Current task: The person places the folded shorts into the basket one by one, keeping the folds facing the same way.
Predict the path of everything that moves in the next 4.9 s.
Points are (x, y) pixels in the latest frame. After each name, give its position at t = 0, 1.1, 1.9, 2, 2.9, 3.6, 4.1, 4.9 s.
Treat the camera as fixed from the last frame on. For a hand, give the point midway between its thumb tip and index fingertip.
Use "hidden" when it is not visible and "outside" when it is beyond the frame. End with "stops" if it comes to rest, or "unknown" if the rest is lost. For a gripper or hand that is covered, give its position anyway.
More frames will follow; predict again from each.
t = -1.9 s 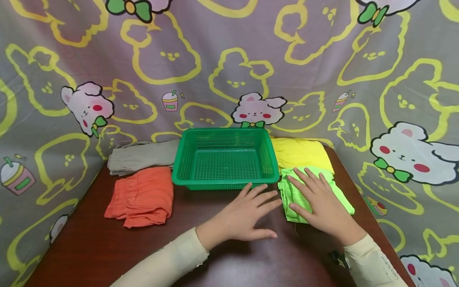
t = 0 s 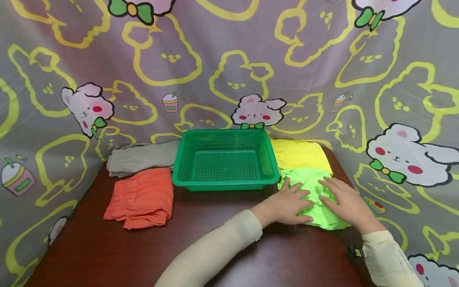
neon green folded shorts: (314, 197) (313, 197) (311, 201) (311, 203) (304, 208) (300, 213) (296, 216) (290, 221)
left hand: (314, 213) (307, 212) (305, 218) (304, 219) (299, 224) (294, 231) (290, 235) (283, 240)
right hand: (319, 191) (315, 199) (312, 204) (312, 205) (307, 210) (303, 215) (299, 219) (292, 223)

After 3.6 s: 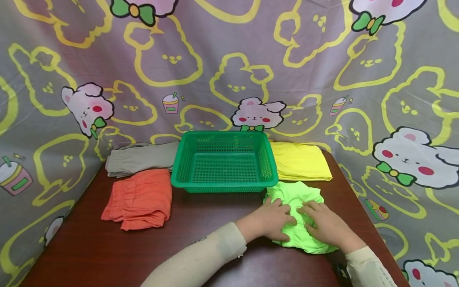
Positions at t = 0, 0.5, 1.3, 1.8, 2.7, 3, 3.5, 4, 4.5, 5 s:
neon green folded shorts: (299, 216) (295, 220) (289, 224) (283, 226) (274, 228) (272, 229) (265, 230) (259, 231) (252, 232) (247, 232)
left hand: (293, 234) (289, 238) (282, 243) (277, 244) (267, 247) (263, 248) (255, 248) (248, 249) (240, 249) (234, 249)
right hand: (302, 219) (298, 223) (290, 226) (286, 228) (277, 231) (273, 232) (267, 234) (262, 235) (255, 236) (250, 237)

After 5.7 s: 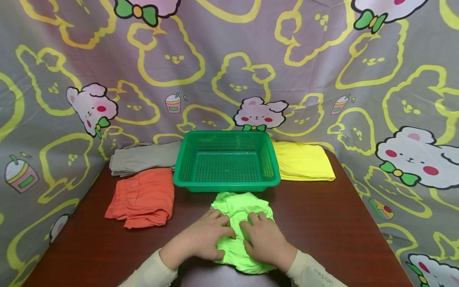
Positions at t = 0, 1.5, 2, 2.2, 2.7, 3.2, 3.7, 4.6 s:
left hand: (228, 247) (223, 220) (215, 209) (214, 209) (217, 216) (221, 212) (220, 213) (215, 207)
right hand: (244, 235) (268, 216) (267, 225) (265, 226) (262, 224) (264, 222) (261, 220) (258, 216)

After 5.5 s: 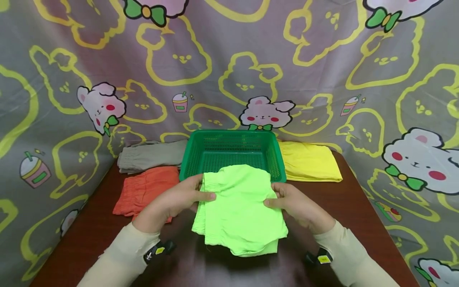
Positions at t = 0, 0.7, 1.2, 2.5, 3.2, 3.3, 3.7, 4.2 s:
neon green folded shorts: (240, 208) (240, 180) (240, 166) (236, 153) (235, 155) stops
left hand: (216, 189) (215, 160) (213, 147) (211, 139) (210, 144) (210, 144) (210, 147) (209, 149)
right hand: (263, 200) (264, 173) (263, 160) (254, 146) (253, 149) (253, 148) (253, 149) (252, 152)

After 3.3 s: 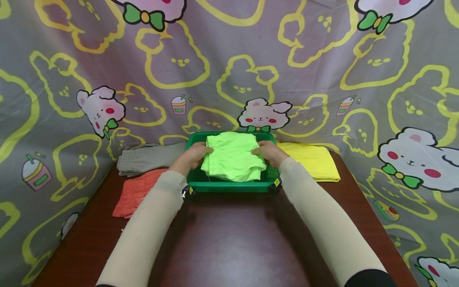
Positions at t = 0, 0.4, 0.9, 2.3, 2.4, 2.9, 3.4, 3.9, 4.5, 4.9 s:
left hand: (209, 146) (209, 149) (208, 150) (207, 154) (207, 155) (206, 156) (208, 158) (208, 162) (208, 166) (211, 159)
right hand: (251, 149) (251, 150) (250, 153) (251, 158) (251, 159) (251, 160) (253, 164) (254, 164) (254, 162) (251, 160)

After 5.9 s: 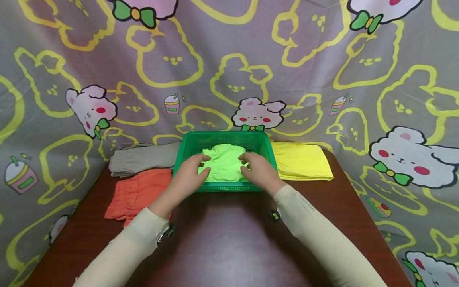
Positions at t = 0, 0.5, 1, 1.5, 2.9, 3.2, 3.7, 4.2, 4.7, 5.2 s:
left hand: (210, 163) (202, 175) (174, 182) (153, 185) (142, 186) (142, 188) (141, 190) (142, 191) (144, 194) (145, 198)
right hand: (239, 164) (235, 168) (217, 179) (195, 193) (167, 209) (165, 205) (164, 210) (165, 212) (166, 215) (168, 220)

